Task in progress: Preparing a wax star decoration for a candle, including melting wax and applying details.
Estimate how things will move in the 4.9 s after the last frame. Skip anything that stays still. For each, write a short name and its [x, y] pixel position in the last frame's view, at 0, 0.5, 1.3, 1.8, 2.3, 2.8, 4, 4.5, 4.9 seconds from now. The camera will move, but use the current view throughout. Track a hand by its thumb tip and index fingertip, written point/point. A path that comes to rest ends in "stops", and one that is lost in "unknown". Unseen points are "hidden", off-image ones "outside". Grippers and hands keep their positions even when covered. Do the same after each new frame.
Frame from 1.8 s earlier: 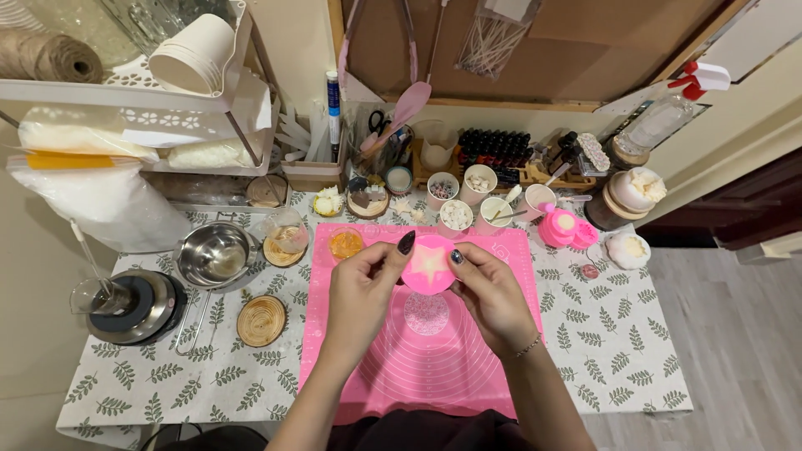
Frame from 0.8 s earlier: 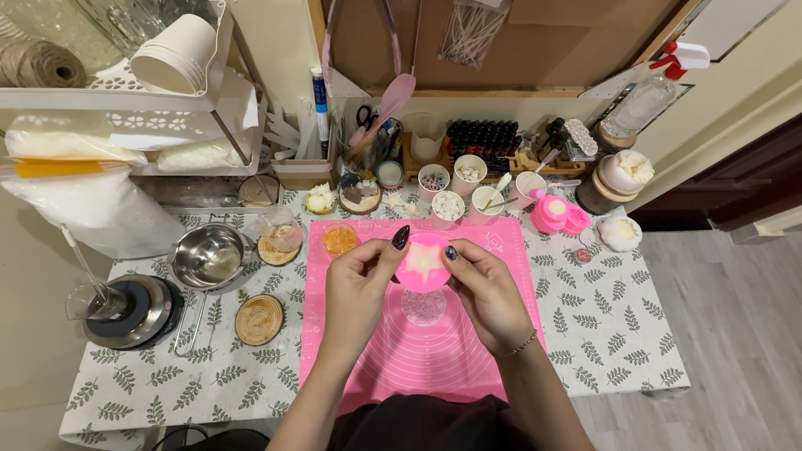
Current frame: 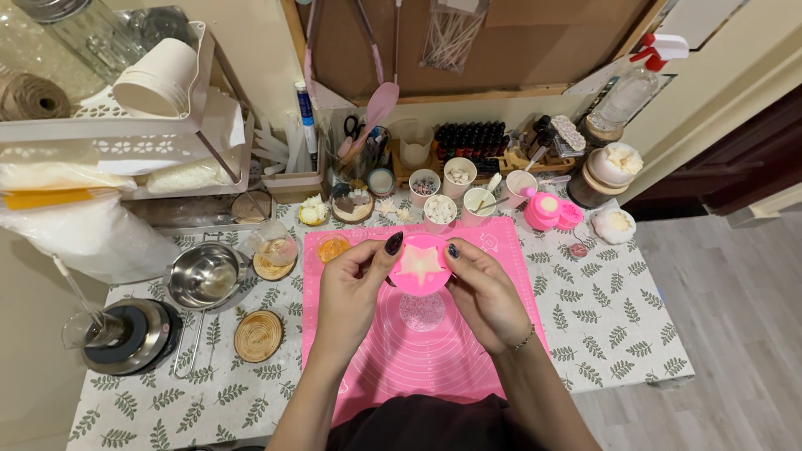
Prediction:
pink silicone star mold: [420, 264] [415, 247] [418, 271] [418, 273] [419, 248] [413, 250] [418, 246] stops
white wax star: [420, 262] [415, 245] [418, 269] [416, 272] [419, 246] [412, 250] [415, 246] [421, 251] [420, 257]
left hand: [392, 249]/[402, 260] [389, 239]/[404, 246] [400, 252]/[408, 256] [392, 258]/[399, 262] [391, 240]/[406, 243] [384, 242]/[398, 248] [385, 245]/[406, 252] stops
right hand: [452, 255]/[436, 249] [448, 260]/[431, 246] [447, 278]/[428, 268] [448, 281]/[431, 271] [434, 272]/[418, 257] [439, 265]/[422, 252] [430, 277]/[416, 256] [437, 272]/[419, 255] [439, 271]/[425, 259]

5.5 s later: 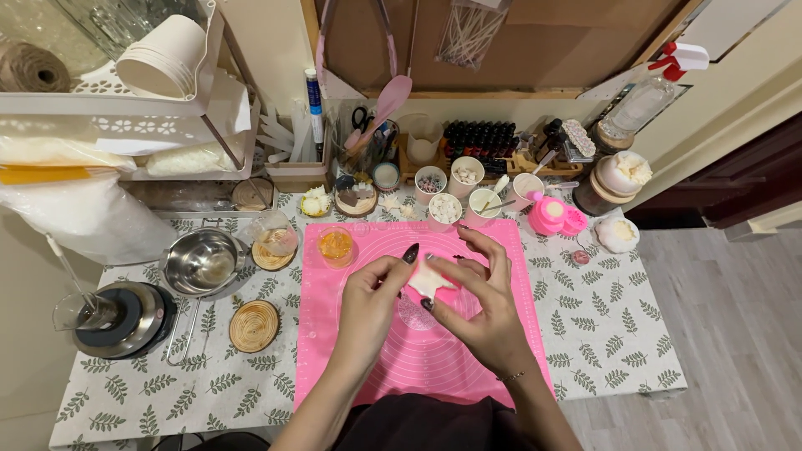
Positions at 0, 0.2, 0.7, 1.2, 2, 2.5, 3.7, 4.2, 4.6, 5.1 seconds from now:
pink silicone star mold: [426, 276] [424, 279] [422, 280] [423, 280] [411, 268] [423, 299] [413, 293] stops
white wax star: [429, 279] [422, 281] [467, 260] [466, 262] [501, 253] [492, 265] [385, 230] [358, 207] [352, 200] [356, 200]
pink silicone spatula: [352, 139] [352, 139] [352, 139] [352, 139] [352, 139] [352, 139] [352, 139] [372, 137] [374, 130] [371, 124]
left hand: [405, 264]/[416, 278] [406, 266]/[411, 282] [401, 263]/[408, 282] [401, 261]/[411, 278] [390, 273]/[401, 279] [418, 297]/[401, 287] [377, 238]/[387, 233] [345, 219]/[354, 218] [339, 208]/[351, 206] [343, 209]/[355, 205]
right hand: [433, 303]/[439, 253] [432, 304]/[426, 273] [486, 270]/[465, 259] [501, 270]/[473, 268] [516, 261]/[501, 255] [508, 269]/[499, 267] [440, 210]/[440, 205] [384, 137]/[381, 126] [378, 133]/[375, 126] [379, 124]/[379, 122]

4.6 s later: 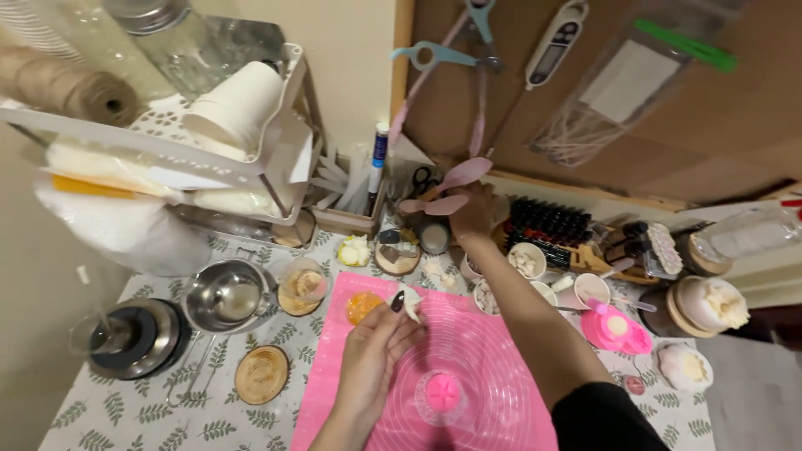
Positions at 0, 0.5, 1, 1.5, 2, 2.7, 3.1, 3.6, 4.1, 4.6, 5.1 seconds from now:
white wax star: [410, 302] [413, 301] [412, 302] [397, 285] [375, 269] [350, 253] [345, 252] [357, 255] [360, 258] [365, 261] [369, 265]
pink silicone spoon: [460, 177] [460, 177] [466, 175] [455, 185] [439, 193] [391, 176] [389, 166] [388, 165] [385, 172] [388, 180] [406, 190]
pink silicone spatula: [445, 204] [446, 206] [441, 198] [394, 170] [394, 203] [365, 174] [364, 155] [364, 154] [362, 163] [363, 174] [373, 188]
left hand: [394, 310]/[407, 307] [398, 310]/[411, 305] [394, 310]/[407, 306] [382, 291]/[393, 290] [361, 276]/[368, 277] [336, 261]/[348, 256] [333, 263]/[344, 257] [344, 265]/[354, 258] [346, 267]/[356, 261] [351, 269]/[364, 260] [355, 273]/[367, 270]
right hand: [447, 204]/[446, 195] [453, 203]/[453, 199] [448, 198]/[437, 192] [382, 221]/[399, 179] [417, 217]/[436, 204] [357, 231]/[400, 186] [354, 229]/[393, 179] [367, 226]/[393, 179] [365, 222]/[400, 182] [374, 231]/[403, 191] [419, 227]/[438, 203]

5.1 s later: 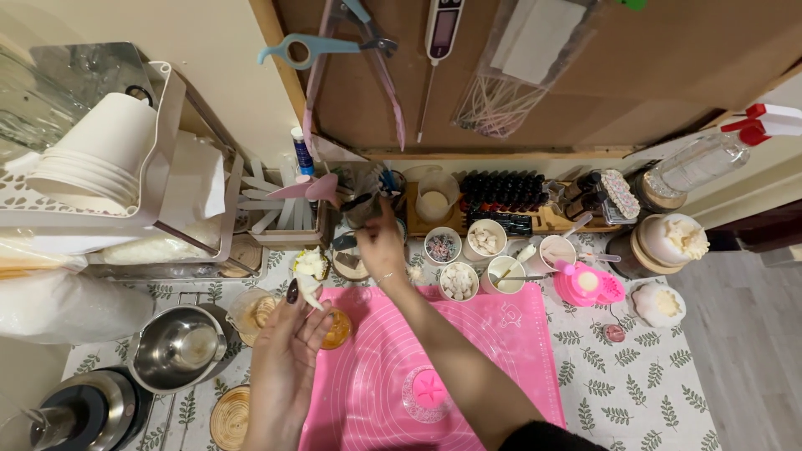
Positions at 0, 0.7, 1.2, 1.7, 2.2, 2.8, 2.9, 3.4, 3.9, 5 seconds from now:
white wax star: [308, 291] [317, 293] [320, 294] [400, 335] [374, 389] [402, 387] [409, 383] [456, 380] [420, 389] [420, 420]
black craft knife: hidden hidden hidden [483, 329] [478, 394] [517, 360] [527, 350] [520, 286] [518, 296] [506, 411]
paper cup with spoons: [505, 276] [505, 276] [505, 276] [505, 276] [505, 276] [505, 276] [505, 276] [502, 279] [505, 298] [487, 419]
left hand: [292, 304]/[307, 296] [303, 305]/[316, 302] [304, 303]/[317, 302] [383, 348]/[396, 339] [360, 408]/[375, 398] [390, 404]/[405, 394] [397, 398]/[411, 386] [447, 394]/[458, 382] [412, 410]/[422, 396] [407, 442]/[420, 422]
right hand: [365, 228]/[382, 197] [379, 196]/[380, 186] [396, 185]/[396, 176] [517, 365]/[500, 329] [500, 411]/[476, 406] [529, 389]/[520, 373] [535, 374]/[529, 373] [515, 293]/[524, 291] [520, 307]/[526, 304] [520, 441]/[515, 429]

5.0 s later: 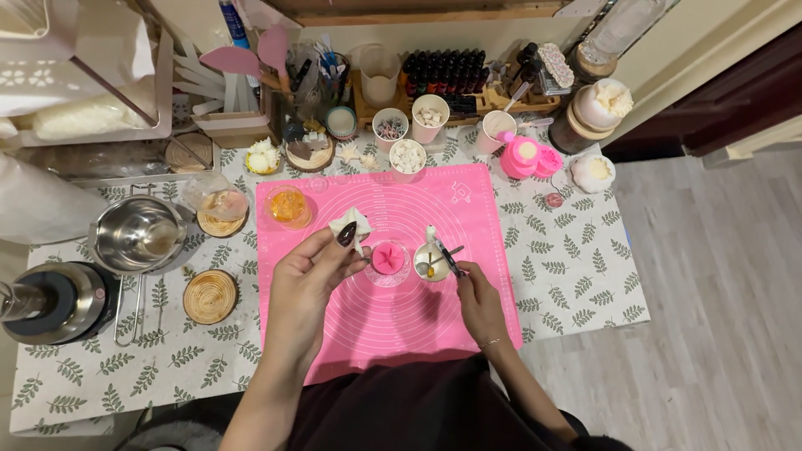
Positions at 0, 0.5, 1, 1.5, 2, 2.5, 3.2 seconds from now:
white wax star: [352, 227] [394, 248] [402, 252] [418, 259] [434, 273] [444, 269] [449, 265]
black craft knife: [449, 258] [452, 249] [470, 234] [464, 270] [465, 290] stops
left hand: [341, 241]/[354, 232] [385, 265]/[395, 252] [393, 273]/[402, 256] [393, 274]/[415, 253] [408, 279]/[425, 251] [417, 279]/[432, 249] [422, 278]/[437, 247]
right hand: [460, 277]/[458, 272] [458, 266]/[445, 261] [474, 253]/[459, 241] [480, 275]/[454, 254] [478, 308]/[460, 283] [478, 303]/[462, 279] [474, 299]/[461, 274]

